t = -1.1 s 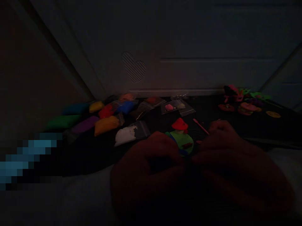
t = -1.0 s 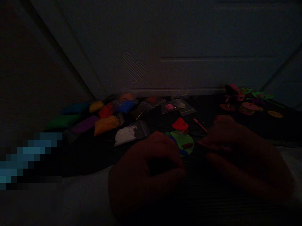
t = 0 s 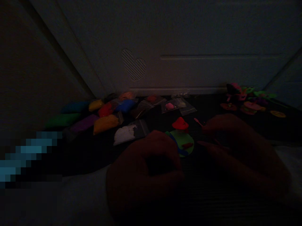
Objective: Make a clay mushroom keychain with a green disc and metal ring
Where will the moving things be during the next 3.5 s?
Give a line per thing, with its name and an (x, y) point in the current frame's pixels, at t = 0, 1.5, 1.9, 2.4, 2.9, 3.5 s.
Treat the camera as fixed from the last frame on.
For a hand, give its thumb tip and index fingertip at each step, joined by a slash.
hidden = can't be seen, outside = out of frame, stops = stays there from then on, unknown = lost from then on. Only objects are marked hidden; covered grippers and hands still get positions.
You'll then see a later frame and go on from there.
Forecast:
left hand: (183, 176)/(180, 174) (183, 175)/(190, 177) (182, 177)/(191, 162) (172, 159)/(189, 143) (180, 170)/(196, 148) (182, 171)/(193, 150)
right hand: (211, 150)/(204, 132) (205, 152)/(195, 137) (206, 153)/(198, 140) (206, 146)/(201, 146) (201, 152)/(196, 149) (202, 146)/(198, 146)

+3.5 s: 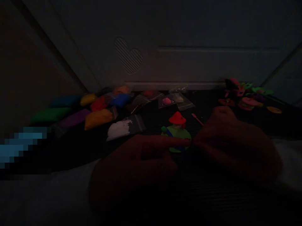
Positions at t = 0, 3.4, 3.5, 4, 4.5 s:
right hand: (200, 141)/(195, 141) (183, 127)/(185, 123) (183, 127)/(184, 123) (184, 129)/(184, 123) (189, 124)/(183, 126)

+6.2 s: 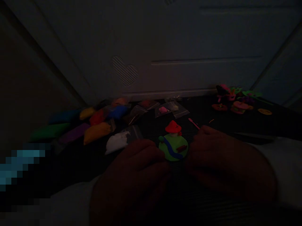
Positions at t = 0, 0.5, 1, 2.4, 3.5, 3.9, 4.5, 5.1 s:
small piece of black clay: hidden (179, 174) (179, 176) (176, 167) (179, 155) (175, 187) (173, 177) hidden
left hand: (167, 171)/(173, 173) (177, 176)/(177, 181) (177, 178)/(174, 187) (166, 174)/(173, 178) (170, 174)/(178, 176) (160, 157)/(163, 157) (160, 156)/(163, 155) (161, 154)/(163, 154)
right hand: (193, 169)/(191, 175) (187, 177)/(185, 184) (186, 182)/(181, 185) (188, 172)/(178, 170) (189, 158)/(179, 153) (190, 196)/(180, 193) (187, 193)/(174, 183) (191, 169)/(176, 165)

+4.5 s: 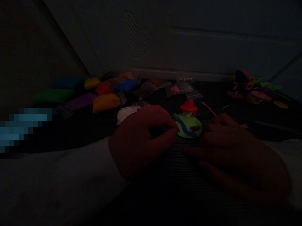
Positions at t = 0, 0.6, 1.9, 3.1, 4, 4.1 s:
pink plastic clay knife: (243, 126) (243, 126) (243, 126) (242, 117) (218, 151) (219, 153)
thin pink sculpting stick: (213, 112) (213, 112) (213, 112) (221, 111) (221, 115) (221, 115)
small piece of black clay: (184, 151) hidden (209, 157) hidden (210, 162) (210, 162)
right hand: (199, 165)/(186, 156) (207, 145)/(192, 140) (235, 176)/(211, 160) (241, 120)/(242, 123) (229, 152)/(215, 152) (229, 150)/(216, 152)

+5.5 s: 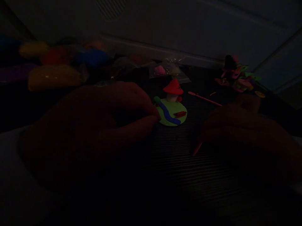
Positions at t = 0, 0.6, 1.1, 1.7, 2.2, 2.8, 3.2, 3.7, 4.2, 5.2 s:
pink plastic clay knife: (201, 144) (203, 140) (206, 114) (215, 111) stops
small piece of black clay: (194, 154) hidden hidden (199, 150) (198, 152) (202, 140) (200, 146) (200, 143) (199, 144) (200, 146)
left hand: (154, 119)/(155, 118) (153, 118)/(155, 116) (153, 119)/(154, 119) (154, 117)/(155, 118) (153, 118)/(154, 118) (153, 118)/(154, 118) (152, 117)/(155, 118) (149, 118)/(154, 118) (152, 123)/(160, 121) (151, 125)/(161, 121)
right hand: (219, 140)/(200, 143) (219, 135)/(201, 138) (213, 119)/(206, 114) (218, 162)/(200, 151) (221, 165)/(203, 153) (223, 146)/(206, 140) (222, 158)/(203, 145) (217, 157)/(200, 142) (221, 161)/(201, 146) (224, 162)/(205, 148)

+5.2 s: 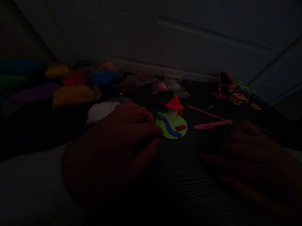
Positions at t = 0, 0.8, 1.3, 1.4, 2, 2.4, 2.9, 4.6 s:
small piece of black clay: (201, 159) (203, 157) (205, 156) (206, 159) (204, 160) (205, 161) (204, 164) (203, 165)
right hand: (224, 175)/(205, 161) (225, 174)/(205, 160) (229, 164)/(208, 158) (231, 167)/(208, 159) (228, 172)/(207, 165) (228, 169)/(209, 165) (227, 171)/(206, 164) (226, 174)/(208, 167)

